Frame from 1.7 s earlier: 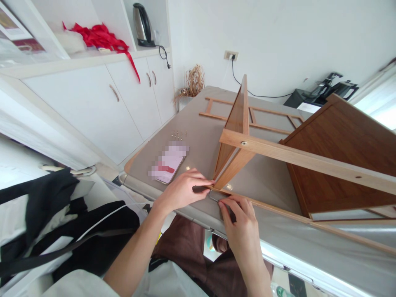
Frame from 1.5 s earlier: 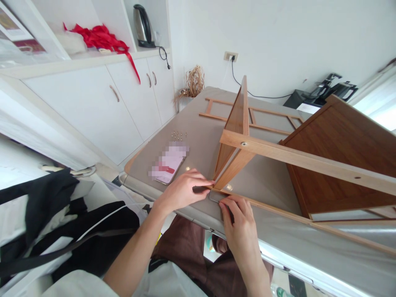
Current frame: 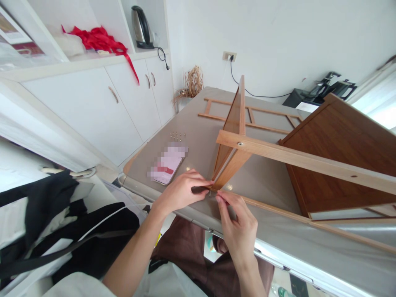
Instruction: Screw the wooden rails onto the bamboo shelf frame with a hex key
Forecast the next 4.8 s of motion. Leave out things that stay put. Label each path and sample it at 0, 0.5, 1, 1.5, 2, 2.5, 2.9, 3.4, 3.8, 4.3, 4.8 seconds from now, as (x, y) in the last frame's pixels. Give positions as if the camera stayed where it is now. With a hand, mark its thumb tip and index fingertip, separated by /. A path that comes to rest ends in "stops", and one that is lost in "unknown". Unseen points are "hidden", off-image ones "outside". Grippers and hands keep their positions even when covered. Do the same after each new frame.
right hand: (220, 202)/(217, 196) (219, 203)/(215, 197) (215, 206)/(207, 197) (212, 199)/(205, 190) (209, 201)/(199, 189) (211, 200)/(202, 191) (214, 199)/(208, 191) (218, 203)/(214, 198) (223, 204)/(222, 200) (222, 204)/(217, 202) (226, 206)/(217, 200)

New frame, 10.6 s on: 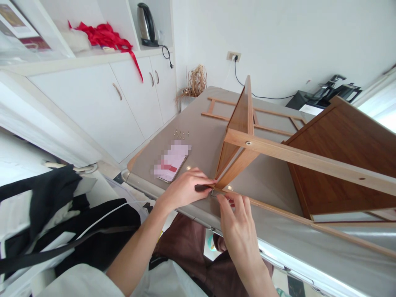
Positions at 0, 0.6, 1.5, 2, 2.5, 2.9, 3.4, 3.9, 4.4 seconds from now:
right hand: (227, 206)/(216, 196) (225, 202)/(220, 198) (225, 205)/(218, 199) (223, 203)/(216, 199) (221, 199)/(214, 196) (224, 201)/(220, 200) (224, 202)/(219, 202) (226, 206)/(218, 199) (221, 202)/(214, 195)

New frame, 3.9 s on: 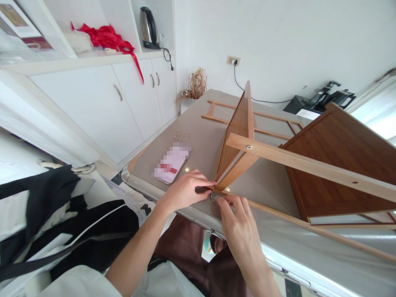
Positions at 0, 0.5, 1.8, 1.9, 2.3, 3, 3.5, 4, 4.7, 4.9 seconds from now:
right hand: (225, 208)/(217, 201) (221, 204)/(214, 197) (224, 204)/(219, 202) (223, 204)/(218, 203) (224, 206)/(217, 203) (223, 206)/(216, 201) (219, 204)/(210, 193) (214, 197)/(208, 191) (224, 204)/(223, 200) (225, 204)/(221, 204)

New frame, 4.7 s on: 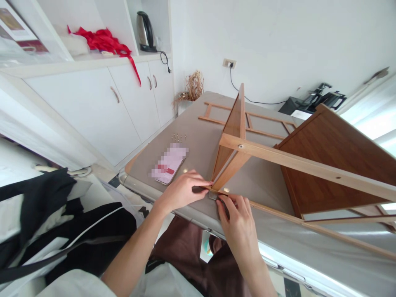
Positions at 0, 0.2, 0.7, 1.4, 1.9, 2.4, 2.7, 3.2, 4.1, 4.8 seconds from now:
right hand: (220, 203)/(219, 199) (221, 203)/(217, 203) (222, 205)/(216, 205) (218, 204)/(212, 199) (220, 205)/(211, 200) (220, 204)/(211, 199) (216, 200)/(208, 196) (218, 200)/(215, 198) (221, 203)/(216, 202) (220, 205)/(215, 205)

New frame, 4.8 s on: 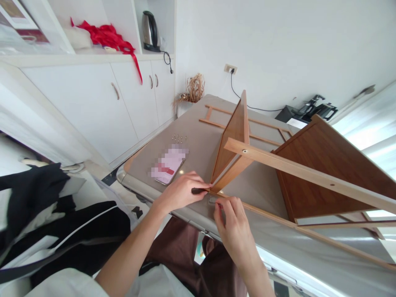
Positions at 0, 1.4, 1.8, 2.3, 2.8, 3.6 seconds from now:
small metal hex key: (211, 202) hidden (207, 198) (206, 197) (206, 195) (205, 192)
right hand: (219, 207)/(215, 207) (211, 204)/(203, 195) (214, 205)/(206, 199) (213, 204)/(207, 199) (214, 204)/(208, 198) (212, 204)/(209, 192)

